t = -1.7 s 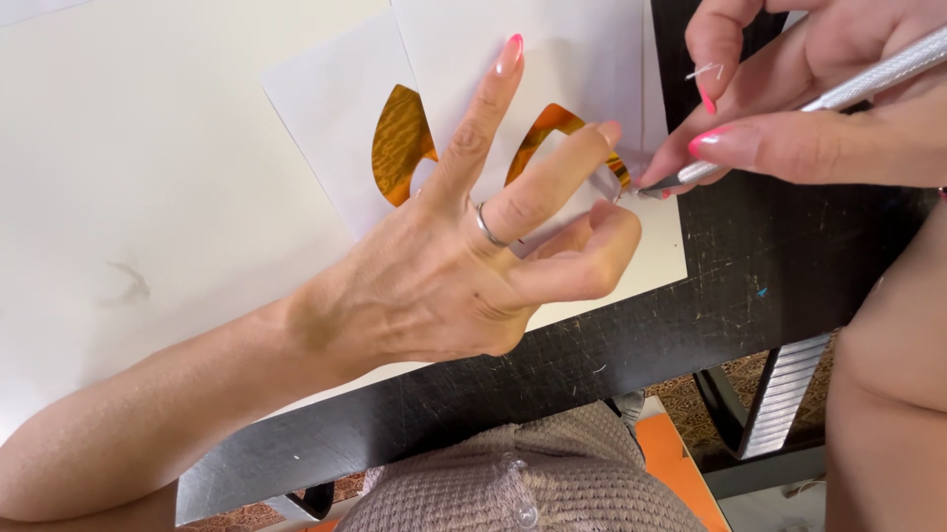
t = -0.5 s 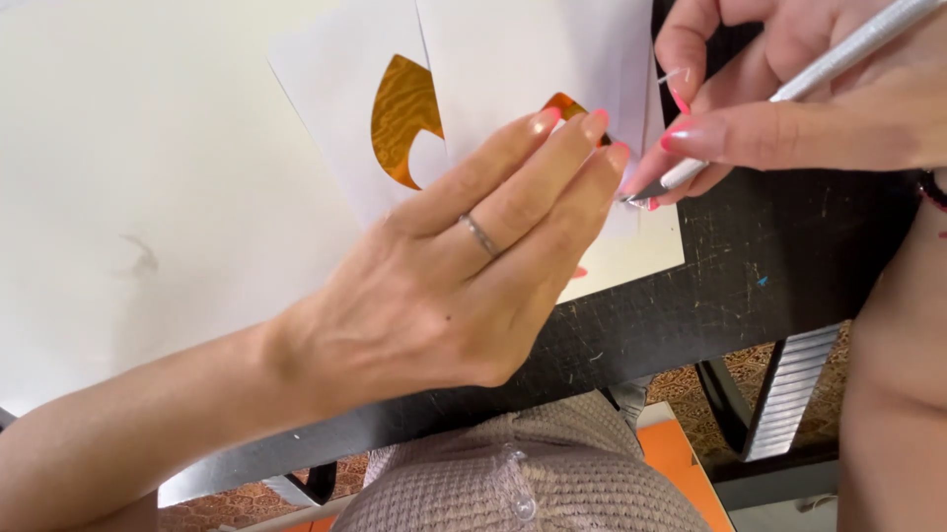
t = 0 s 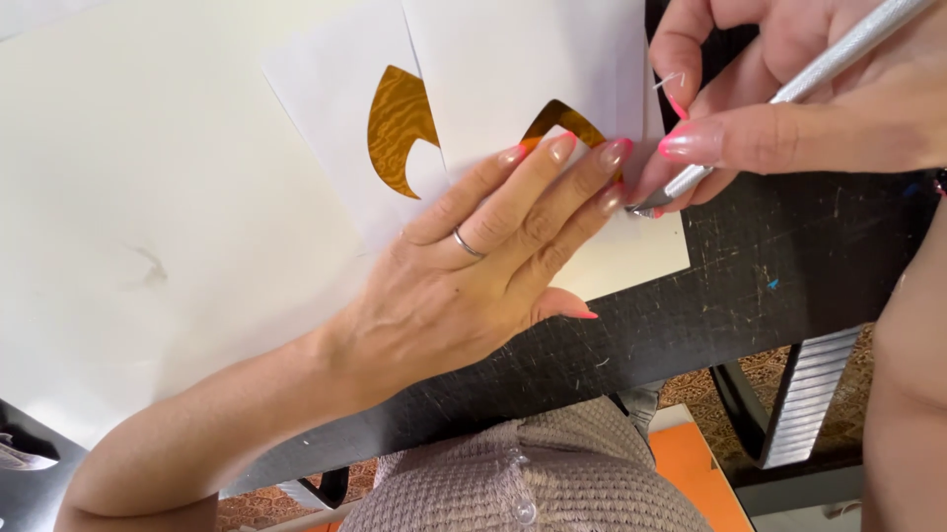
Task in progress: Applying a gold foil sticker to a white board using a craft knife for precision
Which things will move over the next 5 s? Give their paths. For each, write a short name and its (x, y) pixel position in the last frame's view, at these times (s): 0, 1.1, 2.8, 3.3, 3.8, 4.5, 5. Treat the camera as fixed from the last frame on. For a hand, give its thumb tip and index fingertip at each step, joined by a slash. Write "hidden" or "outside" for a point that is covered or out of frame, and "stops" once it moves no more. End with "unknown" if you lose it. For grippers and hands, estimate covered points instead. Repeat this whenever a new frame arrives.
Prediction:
silver craft knife: (792, 95) (792, 90) hidden hidden hidden outside outside
left hand: (610, 311)/(618, 179) (598, 271)/(603, 191) (575, 242)/(594, 174) (572, 244)/(588, 188) (504, 286)/(512, 278) (813, 5)/outside unknown

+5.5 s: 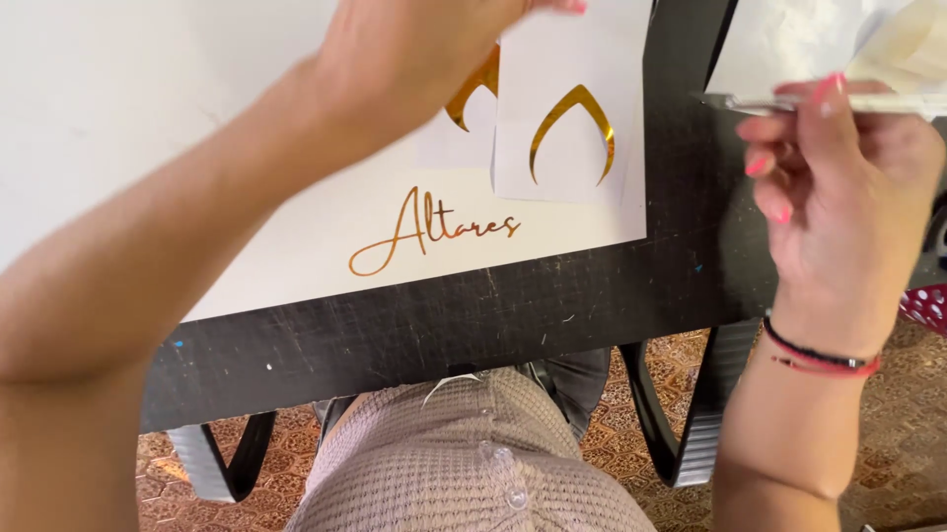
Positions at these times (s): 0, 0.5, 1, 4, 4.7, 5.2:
silver craft knife: (836, 103) (706, 42) (721, 36) (803, 36) (721, 39) (730, 43)
gold foil arch sticker: (580, 95) (580, 95) (580, 95) (505, 43) (507, 47) (502, 32)
left hand: outside/(488, 16) (560, 143)/(550, 90) (569, 140)/(549, 92) (530, 28)/outside (528, 34)/(478, 22) (521, 20)/(481, 10)
right hand: (828, 80)/(778, 104) (665, 28)/(655, 75) (671, 31)/(660, 71) (779, 58)/(780, 1) outside outside/(707, 22)

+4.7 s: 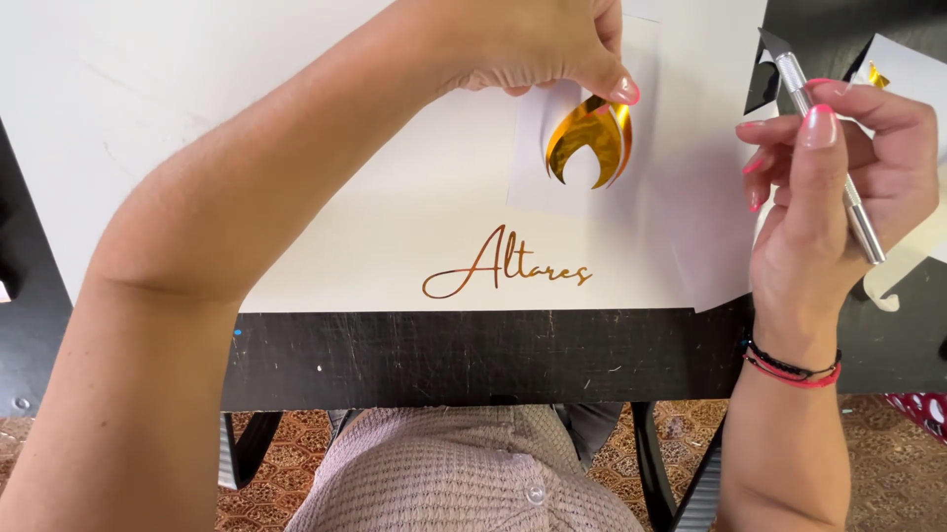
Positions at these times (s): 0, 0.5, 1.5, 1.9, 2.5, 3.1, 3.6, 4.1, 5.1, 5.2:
silver craft knife: (823, 145) (830, 150) (763, 200) (745, 185) (731, 189) (735, 210) (682, 190) (675, 197) (683, 195) (734, 196)
gold foil arch sticker: (601, 103) (596, 88) (595, 91) (593, 91) (612, 95) (607, 90) (616, 107) (621, 138) (626, 121) (625, 123)
left hand: (632, 100)/(587, 80) (623, 84)/(590, 68) (624, 85)/(589, 85) (625, 85)/(590, 88) (625, 81)/(591, 82) (678, 46)/(576, 56) (684, 36)/(597, 53) (559, 124)/(549, 127) (598, 120)/(594, 131) (569, 106)/(588, 119)
right hand: (824, 108)/(823, 105) (814, 106)/(806, 124) (739, 153)/(743, 185) (690, 216)/(675, 193) (686, 205)/(656, 199) (726, 196)/(731, 149) (654, 187)/(628, 158) (654, 181)/(627, 162) (655, 185)/(634, 162) (709, 193)/(691, 200)

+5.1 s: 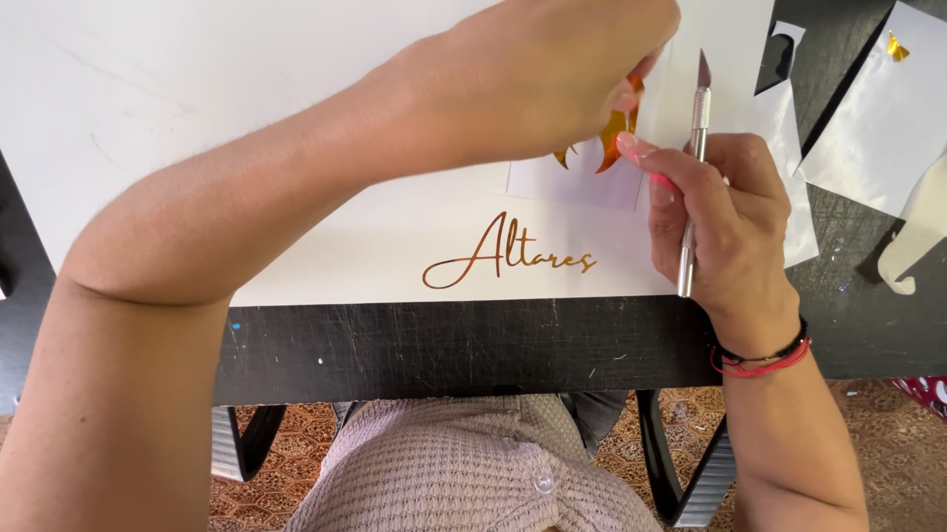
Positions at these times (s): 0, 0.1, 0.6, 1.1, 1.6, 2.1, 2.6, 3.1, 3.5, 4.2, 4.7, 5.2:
silver craft knife: (694, 174) (749, 173) (724, 53) (685, 47) (683, 51) (909, 137) (841, 101) (795, 81) (845, 102) (779, 57) (701, 34) (698, 45)
gold foil arch sticker: (635, 98) (634, 100) (620, 121) (606, 158) (595, 278) (626, 125) (619, 100) (636, 107) (643, 129) (624, 91) (602, 73) (601, 72)
left hand: (605, 97)/(601, 108) (574, 82)/(595, 95) (547, 136)/(587, 134) (582, 180)/(579, 158) (577, 299)/(569, 270) (535, 126)/(612, 127) (588, 81)/(577, 97) (612, 97)/(584, 111) (627, 90)/(569, 127) (593, 121)/(554, 150) (574, 98)/(539, 135) (572, 89)/(533, 129)
right hand: (665, 165)/(642, 141) (723, 171)/(702, 180) (596, 83)/(693, 33) (583, 88)/(676, 24) (578, 84)/(676, 26) (750, 90)/(901, 56) (687, 104)/(815, 56) (642, 127)/(753, 62) (643, 133)/(802, 72) (642, 94)/(747, 50) (626, 72)/(687, 29) (623, 71)/(687, 35)

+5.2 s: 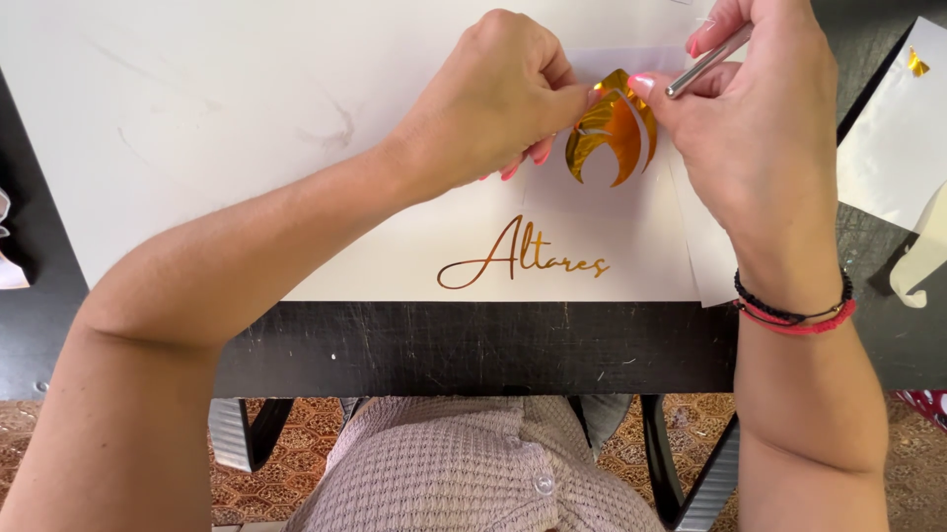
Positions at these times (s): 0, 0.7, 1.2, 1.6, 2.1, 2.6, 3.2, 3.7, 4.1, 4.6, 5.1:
silver craft knife: (716, 55) (705, 63) (702, 63) (690, 68) (694, 62) (696, 64) (692, 69) (690, 74) (689, 78) (833, 77) (831, 71)
left hand: (589, 94)/(550, 133) (598, 94)/(547, 135) (587, 95)/(550, 133) (596, 93)/(547, 140) (600, 94)/(547, 141) (588, 95)/(546, 139) (581, 98)/(542, 135) (577, 70)/(583, 80) (555, 94)/(591, 83) (588, 96)/(574, 80) (576, 97)/(585, 89)
right hand: (640, 78)/(706, 44) (632, 83)/(701, 42) (631, 83)/(695, 51) (638, 93)/(675, 72) (641, 89)/(676, 59) (625, 85)/(678, 67) (623, 84)/(671, 70) (619, 85)/(669, 80) (653, 91)/(674, 88) (777, 54)/(774, 72) (866, 118)/(842, 72)

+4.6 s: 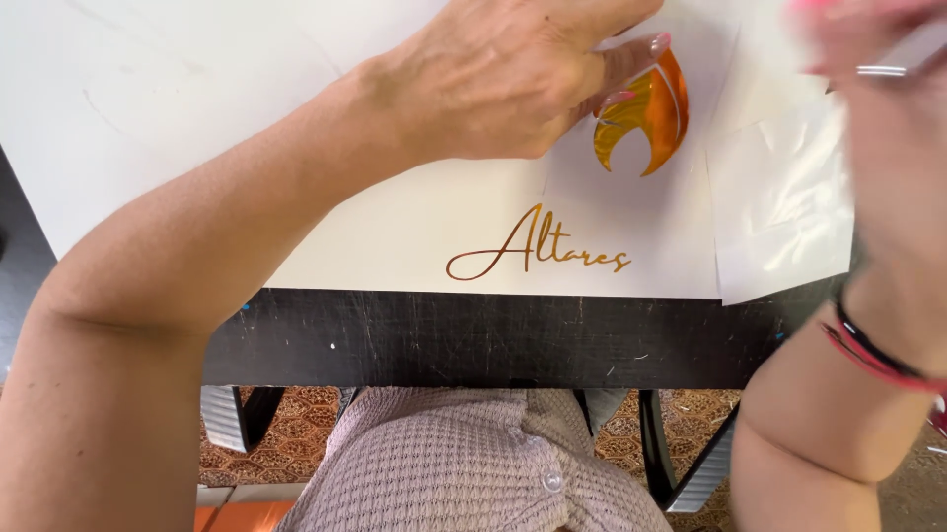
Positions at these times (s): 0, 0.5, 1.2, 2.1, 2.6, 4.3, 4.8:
silver craft knife: (903, 56) (918, 49) (907, 115) (846, 168) stops
gold foil arch sticker: (666, 59) (669, 49) (667, 54) (677, 59) (681, 65) (685, 68) (680, 53)
left hand: (637, 68)/(619, 48) (621, 68)/(634, 58) (594, 180)/(623, 77) (600, 192)/(653, 45) (603, 203)/(674, 58) (619, 216)/(684, 36) (595, 93)/(636, 43)
right hand: (840, 26)/(835, 47) outside/(925, 52) (931, 87)/(924, 104) (799, 120)/(829, 156) stops

